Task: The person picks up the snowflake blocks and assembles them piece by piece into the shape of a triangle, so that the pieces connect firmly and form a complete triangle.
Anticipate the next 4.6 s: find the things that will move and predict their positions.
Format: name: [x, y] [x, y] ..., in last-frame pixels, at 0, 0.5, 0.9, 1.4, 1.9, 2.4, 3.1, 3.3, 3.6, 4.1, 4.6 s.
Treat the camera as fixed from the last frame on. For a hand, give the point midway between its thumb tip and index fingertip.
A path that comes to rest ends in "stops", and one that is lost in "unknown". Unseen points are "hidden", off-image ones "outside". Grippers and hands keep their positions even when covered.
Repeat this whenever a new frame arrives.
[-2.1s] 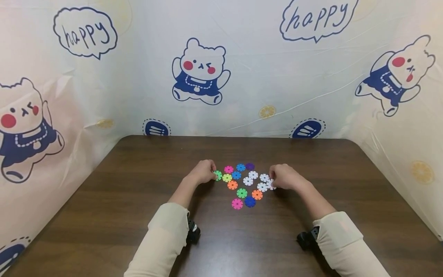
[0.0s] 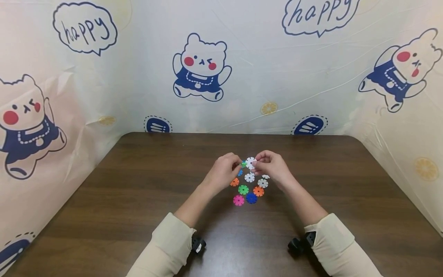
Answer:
white snowflake block: [266, 176] [266, 176] [266, 176] [266, 176] [266, 176] [266, 176] [266, 176] [265, 173] [267, 174] [267, 173] [265, 167]
right hand: [248, 162] [246, 162] [245, 161] [246, 161] [255, 159] [259, 166] [259, 174] [260, 174] [262, 174] [264, 171] [263, 166]

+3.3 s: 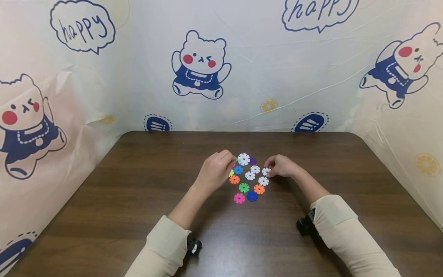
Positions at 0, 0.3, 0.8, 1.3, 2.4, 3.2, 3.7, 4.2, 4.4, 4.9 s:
green snowflake block: [237, 161] [237, 161] [237, 161] [237, 162] [238, 167] [235, 166] [232, 165] [230, 163] stops
white snowflake block: [243, 159] [243, 159] [242, 159] [242, 161] [244, 166] [242, 166] [238, 164] [236, 162] stops
white snowflake block: [266, 172] [267, 172] [267, 171] [265, 165] [255, 165] [249, 164] [246, 162] [244, 160] stops
left hand: [229, 163] [229, 163] [228, 164] [228, 164] [230, 169] [227, 168] [224, 167] [221, 166] stops
right hand: [260, 172] [262, 172] [264, 169] [263, 164] [252, 164] [246, 164] [249, 166] [255, 176] [256, 178] [256, 181]

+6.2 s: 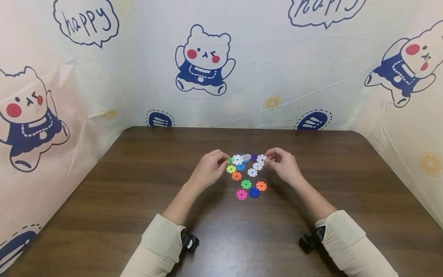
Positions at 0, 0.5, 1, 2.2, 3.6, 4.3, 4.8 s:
white snowflake block: [262, 160] [257, 157] [255, 157] [251, 158] [248, 156] [250, 158] [251, 160]
orange snowflake block: [262, 185] [262, 185] [262, 185] [262, 185] [260, 185] [262, 185] [262, 171]
right hand: [259, 159] [254, 156] [252, 156] [251, 165] [254, 187] [258, 183] [259, 170]

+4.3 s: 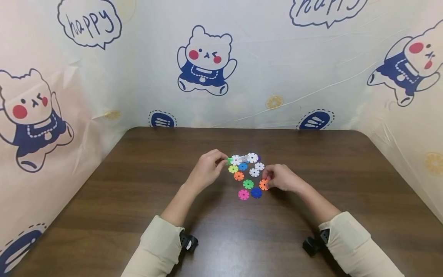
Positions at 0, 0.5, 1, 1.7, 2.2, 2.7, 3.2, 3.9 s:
green snowflake block: [230, 161] [229, 162] [229, 162] [230, 163] [228, 163] [227, 163] [226, 162] [224, 148]
white snowflake block: [236, 160] [236, 161] [235, 161] [237, 161] [236, 163] [234, 162] [233, 161] [234, 151]
orange snowflake block: [264, 185] [263, 171] [265, 159] [264, 158] [261, 160] [260, 158] stops
left hand: [221, 162] [221, 164] [221, 164] [222, 164] [221, 164] [220, 164] [219, 163] [212, 150]
right hand: [260, 183] [261, 170] [263, 159] [261, 157] [258, 160] [255, 160] stops

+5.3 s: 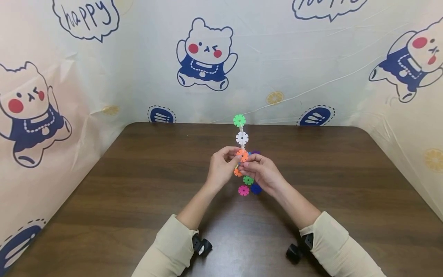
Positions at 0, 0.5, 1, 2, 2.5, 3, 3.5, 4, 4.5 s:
green snowflake block: [239, 121] [234, 120] [232, 120] [231, 121] [231, 124] [233, 125] [235, 126] [232, 128] [231, 130]
white snowflake block: [241, 129] [235, 128] [234, 129] [233, 128] [232, 132] [235, 133] [237, 134] [235, 135] [234, 137]
white snowflake block: [242, 138] [236, 137] [235, 137] [233, 137] [233, 140] [236, 141] [237, 142] stops
white snowflake block: [259, 163] [259, 163] [259, 163] [260, 163] [258, 158] [253, 157] [249, 157] stops
right hand: [238, 163] [246, 164] [255, 161] [258, 162] [257, 158] [251, 157] [248, 158] [245, 159] [244, 160]

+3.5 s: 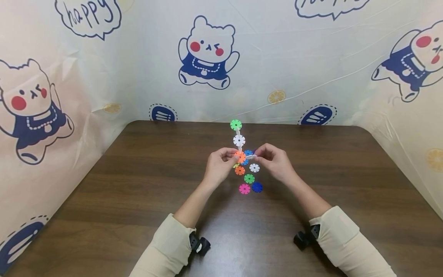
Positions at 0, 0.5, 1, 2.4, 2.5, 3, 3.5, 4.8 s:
green snowflake block: [236, 125] [233, 127] [233, 129] [230, 128] stops
white snowflake block: [254, 168] [254, 168] [254, 168] [254, 168] [253, 167] [255, 170] [256, 163] [253, 158]
right hand: [249, 157] [246, 158] [245, 159] [247, 168] [247, 168] [251, 167] [253, 162] [251, 157]

